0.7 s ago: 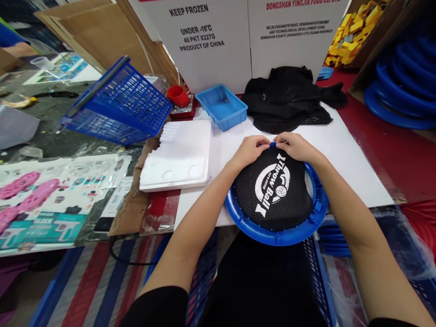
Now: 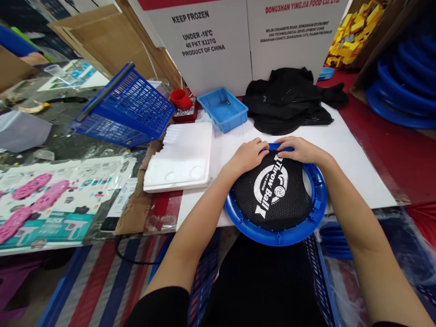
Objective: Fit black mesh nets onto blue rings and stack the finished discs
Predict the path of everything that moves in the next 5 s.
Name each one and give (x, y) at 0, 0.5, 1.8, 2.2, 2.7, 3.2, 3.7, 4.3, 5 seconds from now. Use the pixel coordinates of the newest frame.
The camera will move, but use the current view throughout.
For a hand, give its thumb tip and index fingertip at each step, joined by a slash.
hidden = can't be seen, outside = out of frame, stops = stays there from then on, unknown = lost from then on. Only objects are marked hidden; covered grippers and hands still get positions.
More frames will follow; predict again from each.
blue ring with black Throw Ball mesh net: (276, 192) (280, 166) (275, 190) stops
left hand: (267, 151)/(268, 152) (249, 147)/(245, 144) (263, 150)/(263, 150) (264, 148)/(265, 149) (264, 156)/(264, 153) (261, 168)/(255, 161) (257, 150)/(258, 151) (257, 148)/(259, 149) (263, 148)/(269, 148)
right hand: (278, 156)/(275, 156) (293, 144)/(296, 146) (279, 147)/(283, 149) (280, 145)/(279, 147) (280, 146)/(278, 147) (271, 161)/(267, 156) (277, 147)/(276, 150) (277, 145)/(277, 148) (271, 148)/(268, 150)

